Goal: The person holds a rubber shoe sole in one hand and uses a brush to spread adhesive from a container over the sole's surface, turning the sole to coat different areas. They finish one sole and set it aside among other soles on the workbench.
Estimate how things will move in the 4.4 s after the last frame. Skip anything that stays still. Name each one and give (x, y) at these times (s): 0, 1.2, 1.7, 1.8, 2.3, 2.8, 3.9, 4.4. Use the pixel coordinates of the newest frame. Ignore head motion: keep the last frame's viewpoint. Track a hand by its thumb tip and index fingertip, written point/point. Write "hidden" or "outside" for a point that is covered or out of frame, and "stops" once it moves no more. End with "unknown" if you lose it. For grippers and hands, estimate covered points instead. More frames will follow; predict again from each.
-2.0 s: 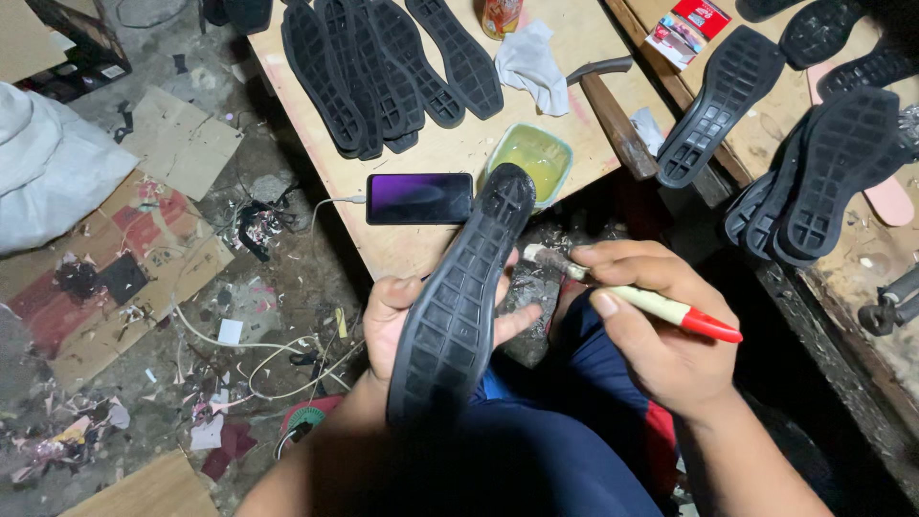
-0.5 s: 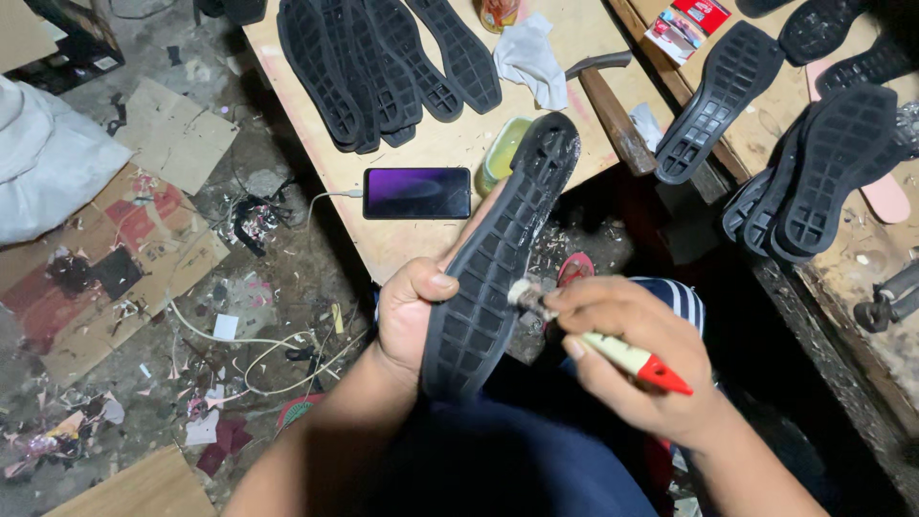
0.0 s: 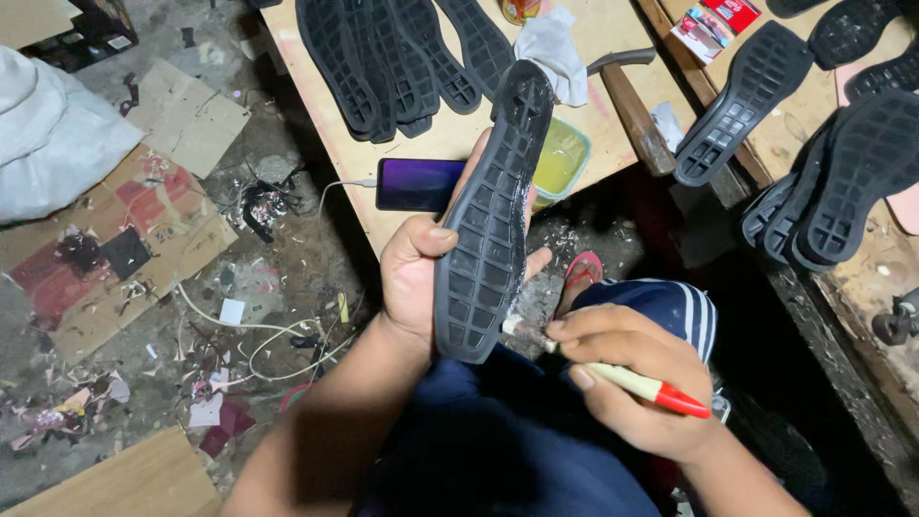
black rubber shoe sole: (492, 213) (408, 235) (478, 198) (495, 190) (511, 185) (556, 239) (535, 223) (534, 221)
brush with cream and red handle: (607, 371) (587, 151) (634, 312) (621, 332) (600, 364) (613, 340) (586, 387) (630, 396)
left hand: (436, 239)/(490, 139) (335, 225)/(404, 144) (428, 200)/(467, 105) (444, 201)/(486, 100) (466, 200)/(499, 96) (513, 215)/(572, 152) (502, 199)/(539, 131) (498, 198)/(544, 136)
right hand: (577, 372)/(568, 351) (574, 162)/(580, 147) (610, 329)/(615, 305) (587, 346)/(593, 324) (562, 354)/(571, 336) (578, 341)/(587, 313) (547, 389)/(550, 367) (590, 391)/(592, 380)

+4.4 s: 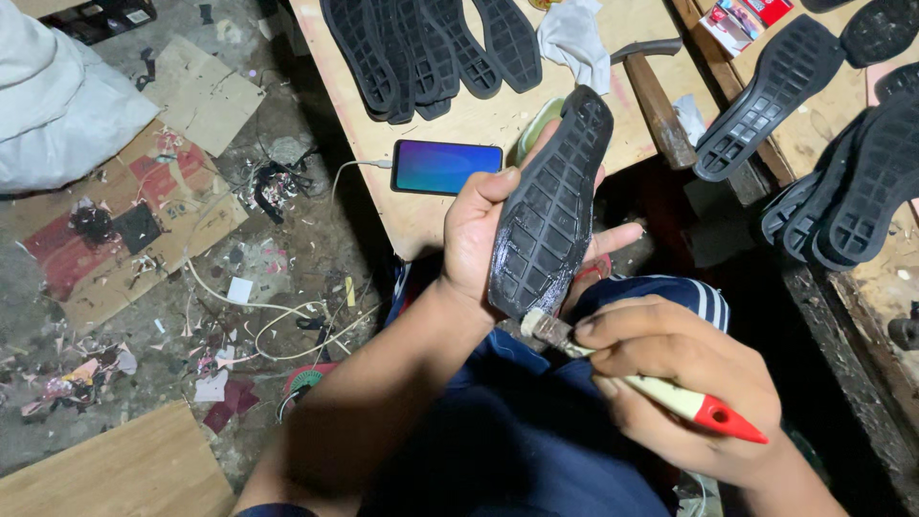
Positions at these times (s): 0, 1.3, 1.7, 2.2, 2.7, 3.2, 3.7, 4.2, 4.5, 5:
black rubber shoe sole: (551, 205) (504, 199) (438, 247) (447, 262) (494, 264) (512, 252) (511, 266) (510, 265) (518, 259) (526, 243)
brush with cream and red handle: (643, 382) (723, 362) (596, 142) (608, 153) (641, 218) (605, 260) (642, 243) (629, 260) (599, 283) (563, 342)
left hand: (516, 180)/(567, 119) (429, 171)/(508, 106) (338, 187)/(469, 151) (364, 209)/(462, 167) (423, 222)/(501, 167) (440, 220)/(512, 158) (430, 211)/(540, 166) (430, 203)/(539, 177) (436, 193)/(540, 162) (445, 168)/(535, 134)
right hand: (601, 376)/(605, 364) (713, 372)/(696, 335) (582, 149)/(592, 134) (597, 156)/(603, 149) (645, 213)/(638, 199) (586, 253)/(590, 248) (613, 244)/(624, 220) (602, 256)/(614, 239) (572, 285)/(582, 263) (531, 341)/(542, 324)

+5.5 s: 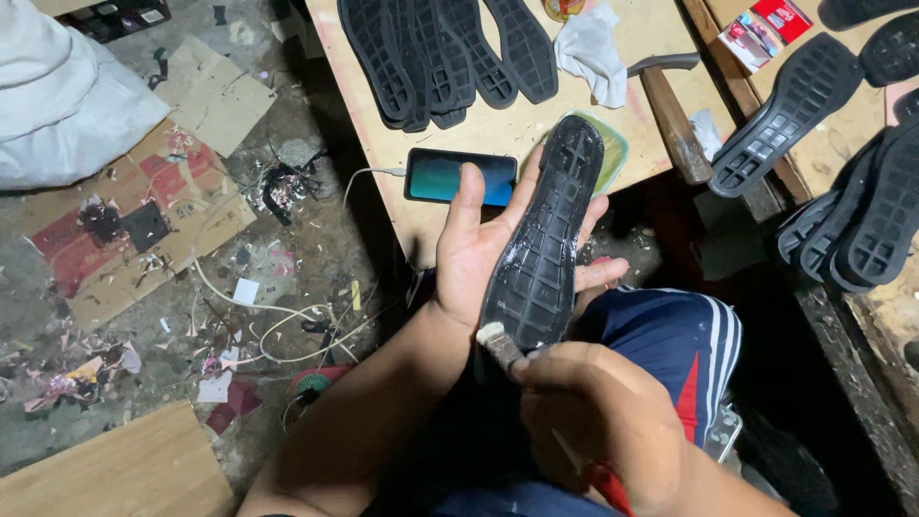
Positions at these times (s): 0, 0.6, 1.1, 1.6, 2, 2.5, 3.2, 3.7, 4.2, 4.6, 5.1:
black rubber shoe sole: (541, 247) (539, 279) (539, 258) (527, 295) (506, 314) (486, 316) (487, 310) (449, 298) (444, 280) (468, 261) (530, 238)
brush with cream and red handle: (556, 421) (636, 309) (555, 408) (680, 281) (719, 238) (699, 243) (586, 326) (647, 163) (622, 143) (672, 205) (566, 367)
left hand: (463, 169)/(547, 148) (474, 191)/(570, 183) (459, 178)/(563, 154) (459, 208)/(576, 204) (441, 225)/(562, 220) (414, 241)/(542, 225) (421, 232)/(536, 224) (384, 236)/(478, 217) (367, 235)/(476, 217) (397, 208)/(501, 185) (443, 181)/(559, 165)
right hand: (524, 410)/(524, 382) (604, 310)/(616, 287) (523, 395)/(521, 350) (638, 281)/(653, 266) (689, 227)/(700, 222) (682, 235)/(698, 225) (558, 323)/(569, 306) (630, 171)/(638, 153) (601, 158)/(613, 144) (680, 187)/(664, 183) (538, 358)/(540, 338)

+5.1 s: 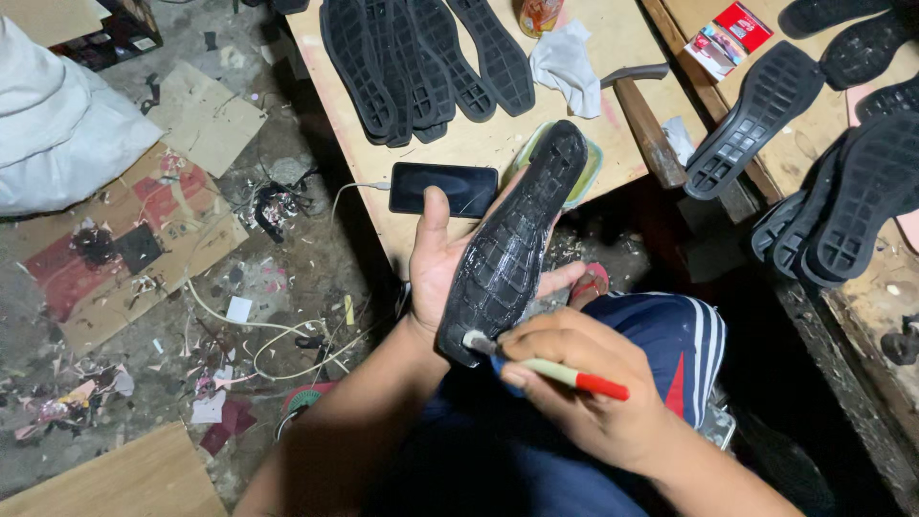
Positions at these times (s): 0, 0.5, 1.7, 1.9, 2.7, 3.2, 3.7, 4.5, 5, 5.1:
black rubber shoe sole: (510, 244) (519, 236) (528, 246) (529, 239) (516, 201) (499, 191) (453, 221) (446, 266) (428, 288) (424, 284)
brush with cream and red handle: (546, 368) (608, 301) (531, 407) (570, 305) (535, 359) (563, 414) (674, 395) (637, 246) (579, 170) (598, 157)
left hand: (424, 193)/(535, 173) (420, 185)/(540, 161) (437, 185)/(547, 174) (440, 185)/(551, 171) (421, 150)/(527, 116) (395, 148)/(505, 108) (309, 183)/(469, 135) (359, 202)/(465, 165) (353, 227)/(454, 199) (348, 228)/(455, 200)
right hand: (519, 360)/(519, 340) (562, 311)/(568, 293) (503, 392)/(498, 373) (540, 315)/(539, 284) (516, 372)/(509, 346) (531, 392)/(527, 380) (638, 397)/(644, 370) (616, 251)/(624, 236) (575, 177)/(577, 160) (588, 171)/(592, 152)

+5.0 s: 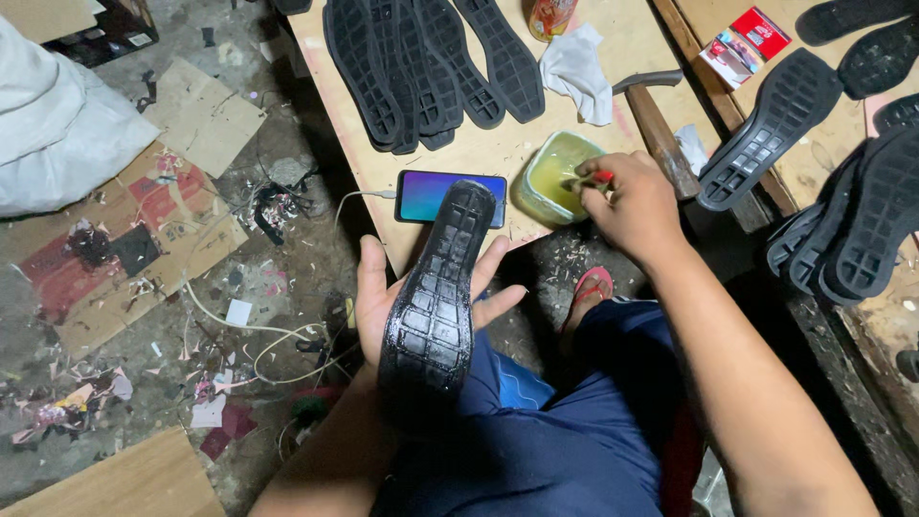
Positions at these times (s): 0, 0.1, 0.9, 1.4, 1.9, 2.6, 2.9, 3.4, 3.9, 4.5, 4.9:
black rubber shoe sole: (437, 304) (431, 300) (481, 299) (481, 324) (480, 347) (488, 355) (478, 359) (470, 368) (466, 358) (475, 329) (462, 307)
brush with cream and red handle: (590, 180) (611, 168) (586, 385) (675, 311) (699, 264) (628, 312) (705, 263) (715, 252) (675, 277) (684, 289) (649, 306)
left hand: (359, 242)/(463, 212) (354, 241)/(464, 212) (387, 238)/(517, 220) (398, 263)/(523, 241) (406, 286)/(531, 260) (427, 304)/(538, 268) (404, 295)/(523, 272) (380, 312)/(518, 287) (363, 315)/(516, 278) (394, 270)/(515, 251) (389, 251)/(494, 226)
right hand: (585, 187)/(588, 170) (601, 182)/(605, 163) (546, 385)/(559, 368) (635, 302)/(653, 284) (670, 262)/(682, 257) (595, 321)/(605, 303) (673, 273)/(699, 247) (674, 268)/(706, 242) (654, 293)/(680, 259) (648, 283)/(681, 279) (631, 305)/(630, 287)

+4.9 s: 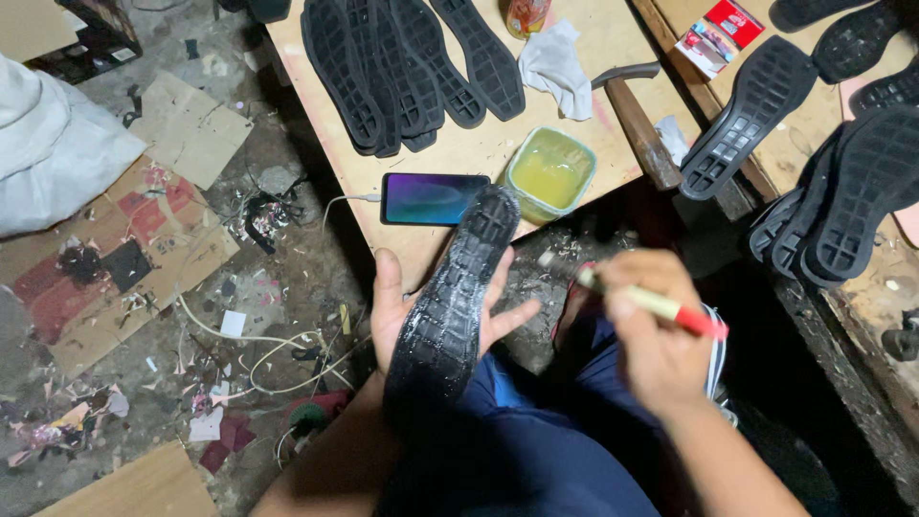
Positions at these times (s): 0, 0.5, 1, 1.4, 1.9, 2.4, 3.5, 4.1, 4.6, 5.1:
black rubber shoe sole: (449, 306) (455, 291) (475, 282) (526, 298) (675, 399) outside outside outside outside outside
brush with cream and red handle: (633, 296) (616, 164) (599, 165) stops
left hand: (374, 253)/(478, 224) (371, 251)/(486, 227) (388, 249)/(504, 229) (477, 288)/(517, 222) (653, 375)/(697, 316) (566, 382)/(564, 373) (530, 376)/(525, 352) (530, 374)/(521, 349) (530, 374)/(526, 347) (537, 387)/(532, 361)
right hand: (616, 295)/(614, 278) (589, 152)/(627, 111) (609, 127)/(629, 111) (576, 318)/(529, 317) (763, 474)/(678, 351) outside outside outside outside outside

